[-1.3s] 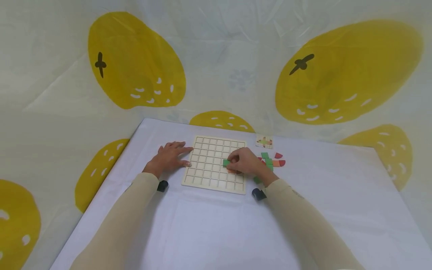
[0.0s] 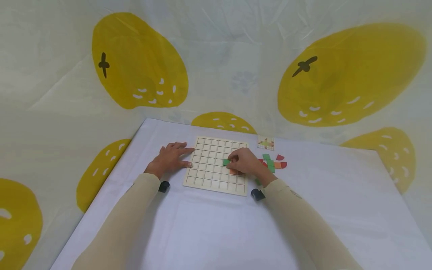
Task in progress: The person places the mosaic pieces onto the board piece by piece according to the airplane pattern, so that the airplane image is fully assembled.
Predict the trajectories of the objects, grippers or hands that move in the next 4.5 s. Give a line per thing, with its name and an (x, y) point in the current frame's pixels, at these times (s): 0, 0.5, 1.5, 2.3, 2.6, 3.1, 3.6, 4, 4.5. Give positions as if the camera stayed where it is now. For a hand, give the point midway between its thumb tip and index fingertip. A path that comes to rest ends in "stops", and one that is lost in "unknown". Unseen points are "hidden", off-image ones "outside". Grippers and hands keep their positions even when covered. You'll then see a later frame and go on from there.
right hand: (231, 165) (230, 165) (230, 164) (254, 167) (266, 175) (283, 186) stops

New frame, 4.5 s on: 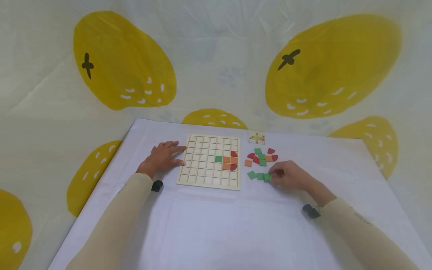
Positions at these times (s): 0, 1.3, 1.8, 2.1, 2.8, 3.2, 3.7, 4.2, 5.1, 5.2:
green square tile: (267, 177) (252, 170) (246, 169) (241, 169) (234, 168) (231, 168) (226, 168) (221, 168) stops
right hand: (274, 179) (258, 171) (252, 171) (247, 169) (240, 169) (235, 170) (231, 170) (225, 170) stops

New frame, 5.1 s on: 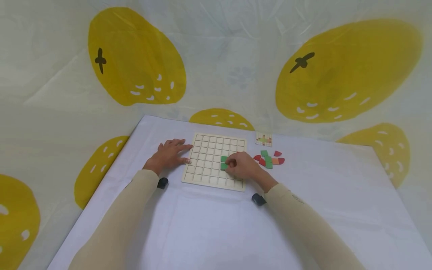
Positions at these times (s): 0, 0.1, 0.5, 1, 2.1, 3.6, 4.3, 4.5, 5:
right hand: (229, 168) (229, 168) (228, 168) (228, 168) (256, 161) (288, 162) (284, 162) (280, 162) (274, 167)

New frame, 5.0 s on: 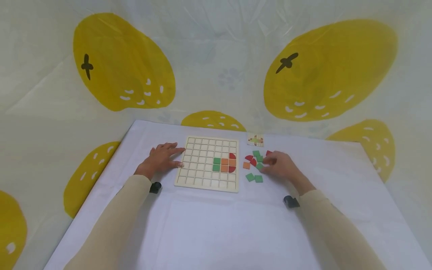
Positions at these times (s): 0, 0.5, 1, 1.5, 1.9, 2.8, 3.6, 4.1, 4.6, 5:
green square tile: (260, 166) (259, 166) (257, 165) (249, 164) (240, 164) (230, 164) (222, 163) (218, 163) (215, 162) (213, 162)
right hand: (266, 167) (266, 167) (263, 167) (254, 167) (246, 166) (235, 166) (227, 166) (223, 164) (220, 164) (218, 164)

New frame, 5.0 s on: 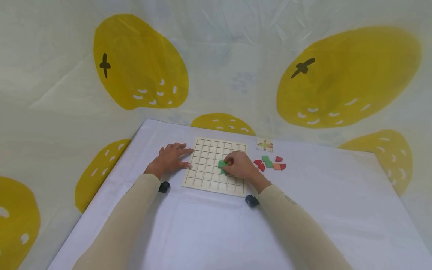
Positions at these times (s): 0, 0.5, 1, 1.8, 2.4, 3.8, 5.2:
right hand: (227, 166) (226, 165) (224, 165) (223, 164) (222, 164) (269, 179) (269, 184)

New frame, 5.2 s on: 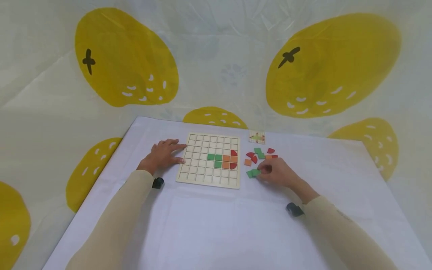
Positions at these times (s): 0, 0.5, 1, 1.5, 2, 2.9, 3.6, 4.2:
green square tile: (256, 173) (249, 171) (241, 171) (233, 171) (227, 170) (219, 169) (214, 167) (211, 165)
right hand: (261, 175) (253, 173) (245, 173) (237, 172) (231, 172) (222, 171) (219, 169) (216, 167)

